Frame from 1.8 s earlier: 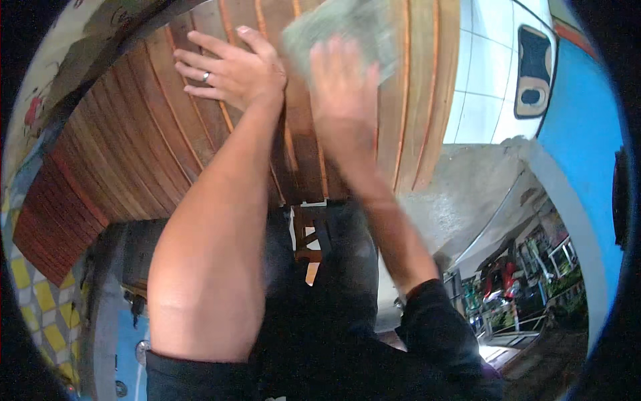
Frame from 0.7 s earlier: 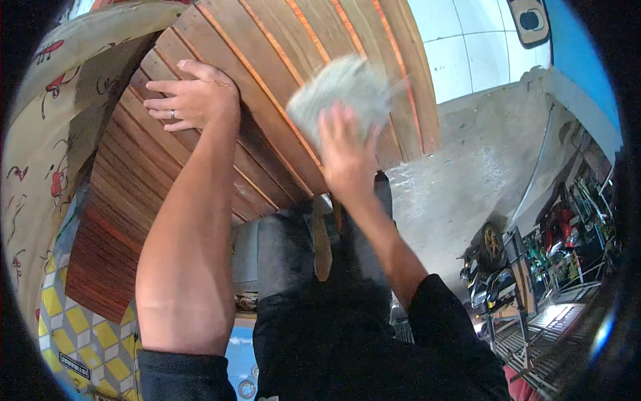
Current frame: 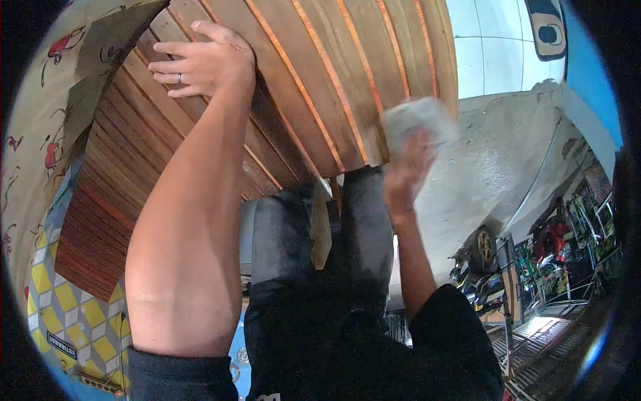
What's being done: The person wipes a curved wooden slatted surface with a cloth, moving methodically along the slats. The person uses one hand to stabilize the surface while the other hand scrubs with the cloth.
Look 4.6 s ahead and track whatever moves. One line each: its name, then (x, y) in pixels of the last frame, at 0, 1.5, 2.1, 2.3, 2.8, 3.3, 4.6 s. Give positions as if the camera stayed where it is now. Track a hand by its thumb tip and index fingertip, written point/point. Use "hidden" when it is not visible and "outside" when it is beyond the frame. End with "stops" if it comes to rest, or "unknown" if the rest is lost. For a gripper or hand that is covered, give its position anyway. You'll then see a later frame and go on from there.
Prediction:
grey-green cleaning cloth: (421, 124) (328, 135) (321, 130) (394, 84) (367, 123) (323, 117) outside
right hand: (391, 150)/(409, 128) (334, 170)/(325, 146) (328, 169)/(312, 148) (376, 126)/(374, 96) (361, 157)/(353, 132) (332, 151)/(318, 128) (306, 23)/outside

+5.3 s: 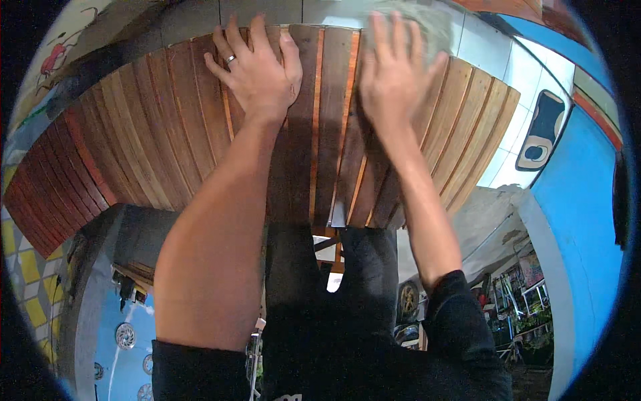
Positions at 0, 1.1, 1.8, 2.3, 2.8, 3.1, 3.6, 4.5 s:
grey-green cleaning cloth: (409, 32) (433, 65) (332, 137) (338, 139) (373, 162) (396, 205) (394, 210) (296, 182)
left hand: (284, 38)/(257, 17) (292, 40)/(263, 19) (291, 33)/(262, 13) (283, 28)/(255, 9) (286, 27)/(255, 5) (291, 23)/(261, 3) (286, 23)/(255, 7) (293, 30)/(264, 13)
right hand: (368, 60)/(372, 24) (378, 79)/(393, 53) (321, 175)/(319, 153) (323, 187)/(323, 161) (336, 191)/(349, 171) (359, 210)/(379, 199) (360, 214)/(377, 202) (280, 205)/(281, 185)

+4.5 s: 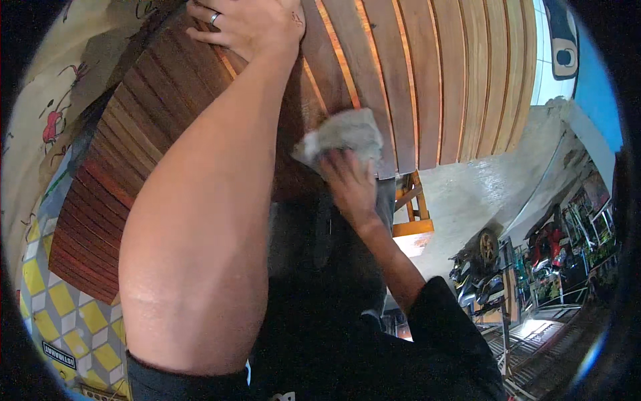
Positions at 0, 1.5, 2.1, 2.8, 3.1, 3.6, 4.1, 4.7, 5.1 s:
grey-green cleaning cloth: (340, 141) (324, 27) (310, 11) (289, 59) outside (261, 46) (228, 35) (255, 12) (182, 56)
left hand: outside (163, 49)/(128, 55) (153, 73)/(123, 84) (151, 75)/(122, 84) unknown
right hand: (330, 172)/(324, 149) (319, 92)/(306, 58) (305, 73)/(281, 38) (302, 103)/(268, 76) (283, 16)/outside outside outside stops

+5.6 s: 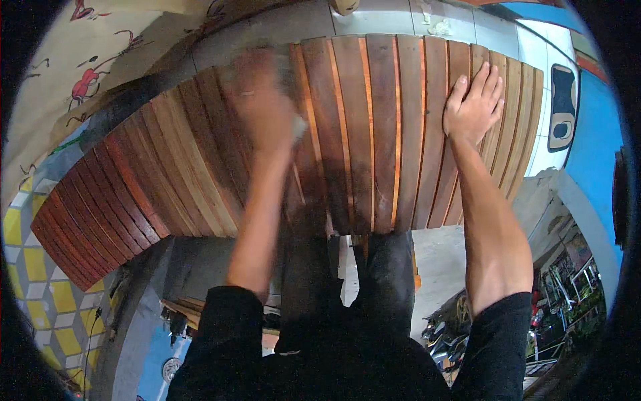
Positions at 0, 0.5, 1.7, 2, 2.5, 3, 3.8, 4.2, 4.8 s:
grey-green cleaning cloth: (262, 85) (389, 104) (362, 133) (341, 144) (411, 167) (254, 186) (269, 203) (405, 202) (390, 205)
left hand: (280, 86)/(274, 53) (398, 136)/(404, 108) (377, 165)/(384, 139) (351, 178)/(358, 151) (413, 193)/(423, 171) (276, 196)/(266, 174) (291, 223)/(288, 202) (406, 223)/(418, 205) (392, 231)/(406, 210)

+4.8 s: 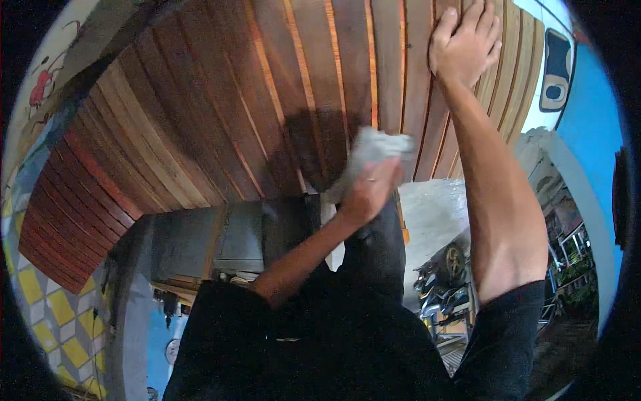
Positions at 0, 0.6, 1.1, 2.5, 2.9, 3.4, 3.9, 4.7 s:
grey-green cleaning cloth: (373, 156) (246, 150) (233, 169) (203, 103) (242, 47) (162, 53) (141, 54) (137, 79)
left hand: (376, 185)/(391, 162) (280, 171)/(268, 149) (258, 182)/(243, 165) (223, 132)/(215, 106) (258, 73)/(262, 41) (186, 55)/(174, 30) (164, 76)/(153, 49) (152, 92)/(139, 64)
right hand: (456, 12)/(485, 1) (414, 3)/outside (278, 13)/outside (282, 14)/outside (284, 12)/outside (293, 11)/outside unknown

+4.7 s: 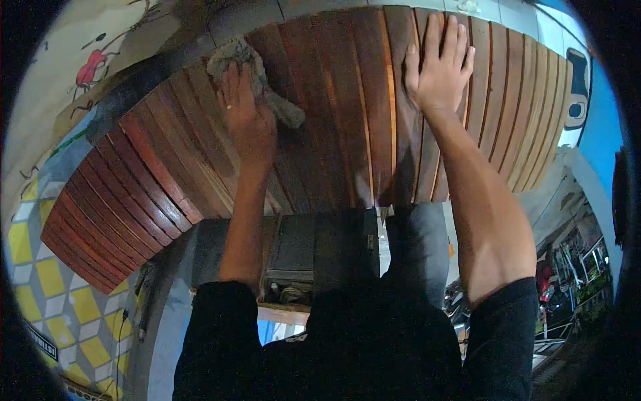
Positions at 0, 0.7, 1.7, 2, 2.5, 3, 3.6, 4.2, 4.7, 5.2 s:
grey-green cleaning cloth: (245, 76) (177, 127) (175, 79) (375, 55) (170, 89) (181, 80) (259, 46) (359, 85) (180, 105) (313, 82)
left hand: (259, 93)/(253, 61) (199, 137)/(185, 114) (204, 92)/(200, 71) (391, 66)/(405, 40) (182, 118)/(179, 107) (206, 97)/(196, 80) (275, 88)/(274, 59) (379, 87)/(398, 64) (209, 122)/(200, 104) (309, 108)/(309, 81)

